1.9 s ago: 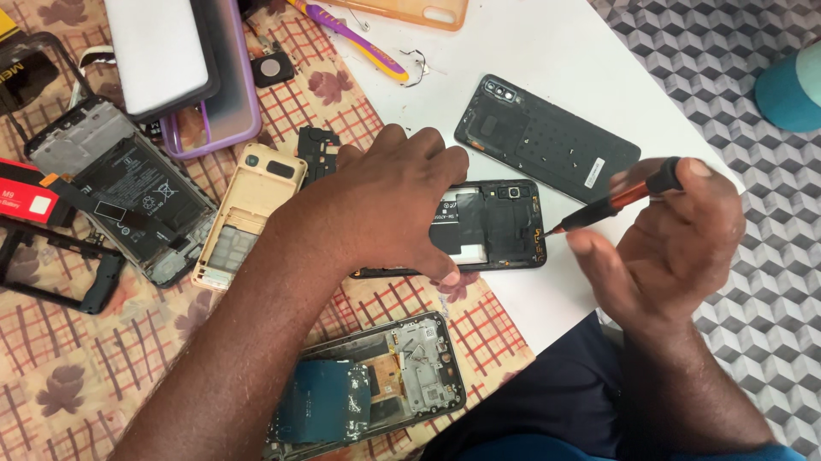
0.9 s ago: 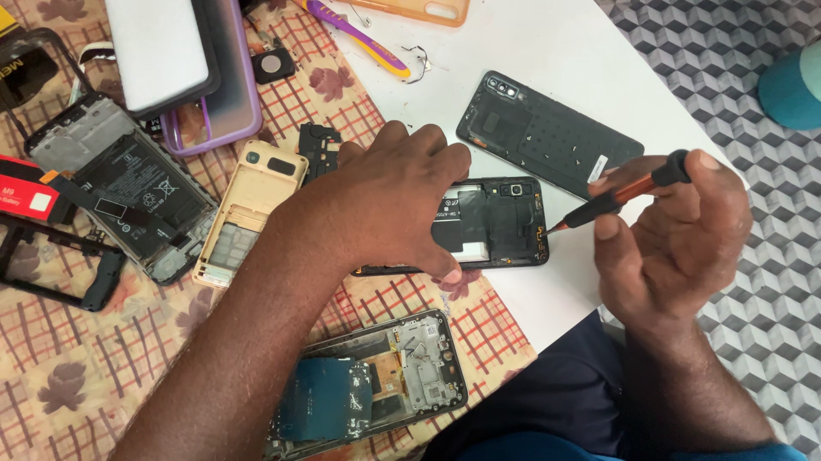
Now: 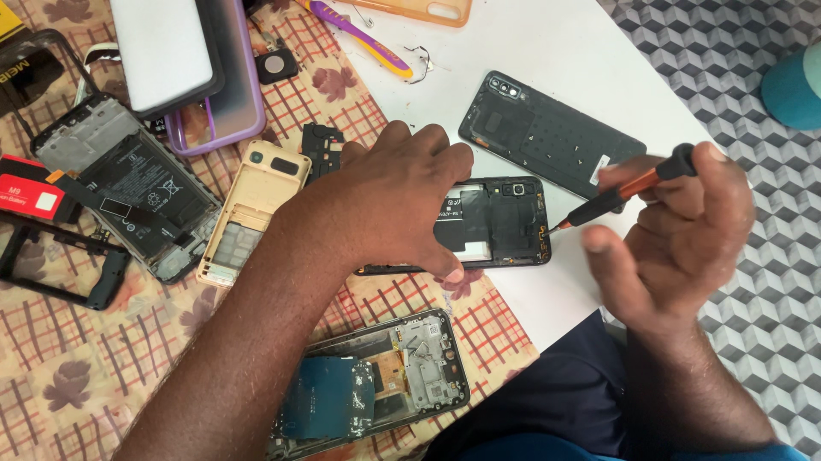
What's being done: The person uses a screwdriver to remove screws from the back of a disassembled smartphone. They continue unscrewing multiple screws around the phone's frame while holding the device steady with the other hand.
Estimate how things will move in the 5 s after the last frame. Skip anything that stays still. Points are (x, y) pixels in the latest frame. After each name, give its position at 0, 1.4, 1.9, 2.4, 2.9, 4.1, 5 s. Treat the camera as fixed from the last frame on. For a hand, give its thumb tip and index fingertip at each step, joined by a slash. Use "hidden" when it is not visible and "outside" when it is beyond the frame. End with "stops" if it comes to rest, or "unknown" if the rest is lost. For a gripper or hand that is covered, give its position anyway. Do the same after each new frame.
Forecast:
right hand: (595, 218)/(706, 150) (620, 206)/(711, 153) (599, 212)/(699, 151) (593, 216)/(699, 146) (599, 213)/(706, 146) (595, 209)/(711, 144) (603, 209)/(719, 156)

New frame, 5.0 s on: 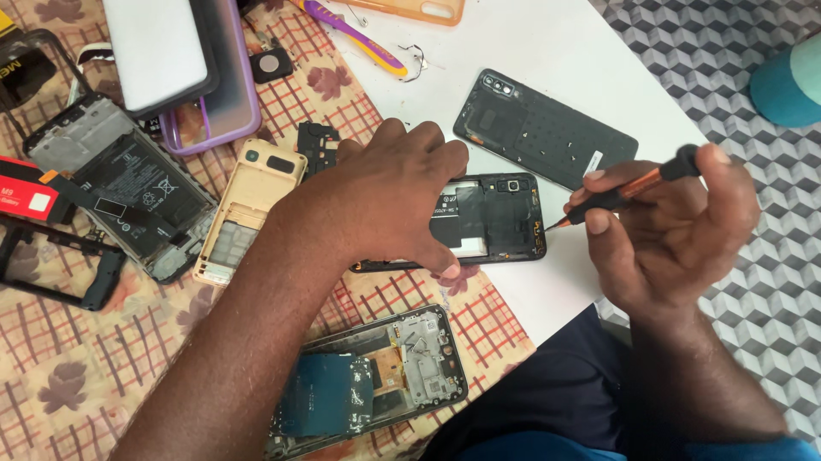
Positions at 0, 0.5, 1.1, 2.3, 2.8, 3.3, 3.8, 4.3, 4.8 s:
right hand: (600, 205)/(715, 152) (594, 206)/(705, 154) (596, 207)/(706, 156) (577, 222)/(689, 158) (572, 216)/(696, 150) (584, 215)/(690, 151) (575, 223)/(699, 149) (588, 207)/(700, 146) (577, 216)/(699, 148)

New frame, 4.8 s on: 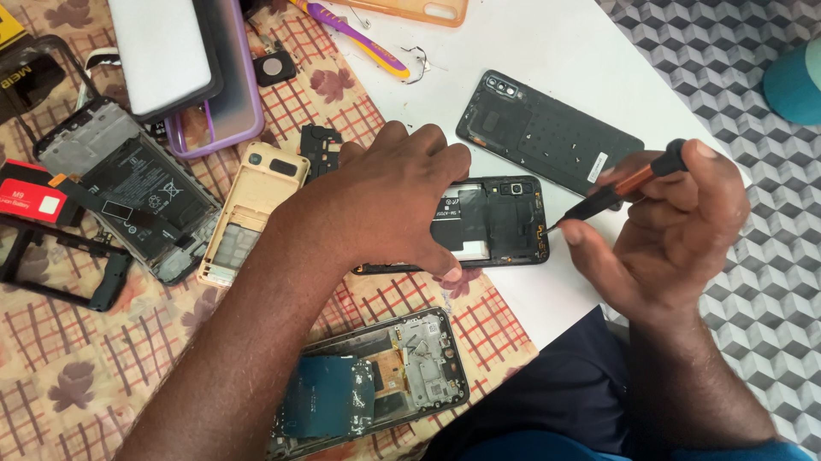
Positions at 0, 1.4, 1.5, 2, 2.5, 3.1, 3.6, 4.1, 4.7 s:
right hand: (577, 216)/(698, 147) (586, 214)/(690, 161) (592, 214)/(696, 153) (577, 221)/(696, 158) (583, 212)/(706, 149) (601, 218)/(696, 164) (591, 216)/(688, 152) (587, 212)/(690, 146) (587, 219)/(689, 149)

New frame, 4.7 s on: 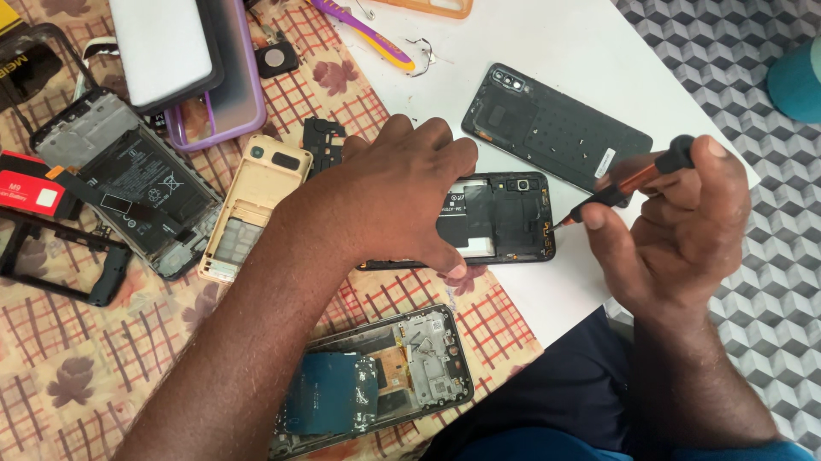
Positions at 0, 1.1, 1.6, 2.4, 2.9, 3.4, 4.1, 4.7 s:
orange and black screwdriver: (626, 186) (635, 181) (634, 185) (635, 190) (636, 199) (638, 203) (640, 206) (644, 206)
right hand: (594, 214)/(703, 144) (596, 205)/(715, 143) (605, 206)/(716, 144) (604, 206)/(718, 151) (609, 217)/(715, 171) (610, 219)/(716, 183) (611, 223)/(724, 186) (608, 223)/(724, 189)

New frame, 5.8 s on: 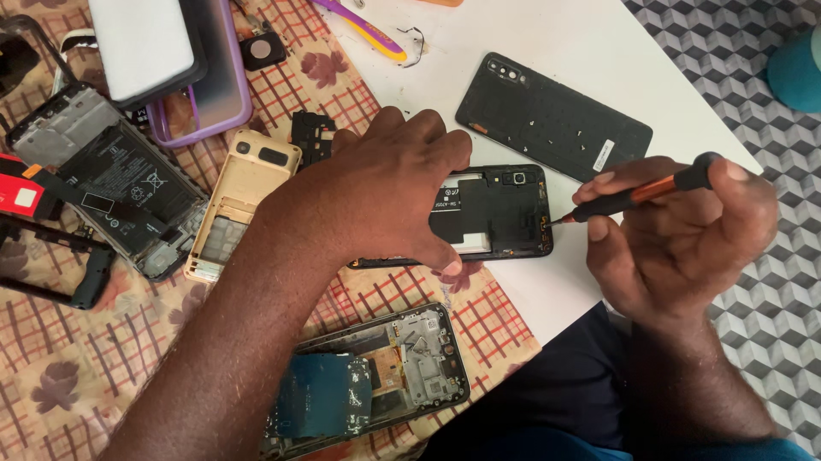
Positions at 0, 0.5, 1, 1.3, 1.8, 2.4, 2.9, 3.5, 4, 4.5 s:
right hand: (597, 213)/(716, 168) (594, 223)/(725, 159) (597, 217)/(719, 151) (576, 226)/(714, 153) (581, 216)/(724, 149) (584, 221)/(721, 157) (592, 218)/(715, 155) (598, 213)/(708, 158) (590, 218)/(720, 156) (595, 211)/(707, 154)

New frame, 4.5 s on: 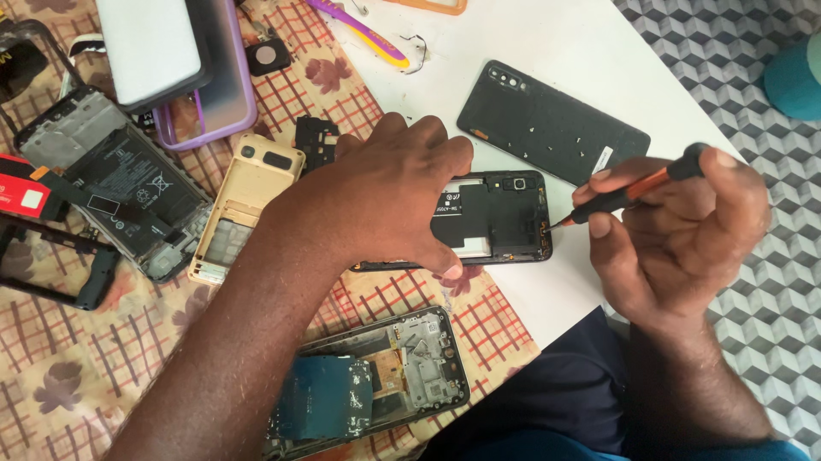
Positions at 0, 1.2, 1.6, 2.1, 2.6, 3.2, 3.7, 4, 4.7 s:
orange and black screwdriver: (632, 191) (630, 191) (663, 191) (576, 217) (542, 220) (531, 239) (533, 249) (585, 119) (595, 94)
left hand: (449, 285)/(466, 143) (441, 282)/(462, 157) (445, 283)/(461, 155) (439, 277)/(461, 152) (442, 285)/(458, 155) (442, 283)/(459, 157) (437, 283)/(460, 154) (439, 285)/(456, 162) (444, 286)/(465, 159)
right hand: (596, 213)/(708, 158) (601, 222)/(722, 155) (647, 213)/(775, 155) (559, 246)/(569, 217) (564, 250)/(558, 220) (570, 239)/(550, 218) (571, 226)/(563, 211) (586, 153)/(593, 126) (577, 126)/(581, 103)

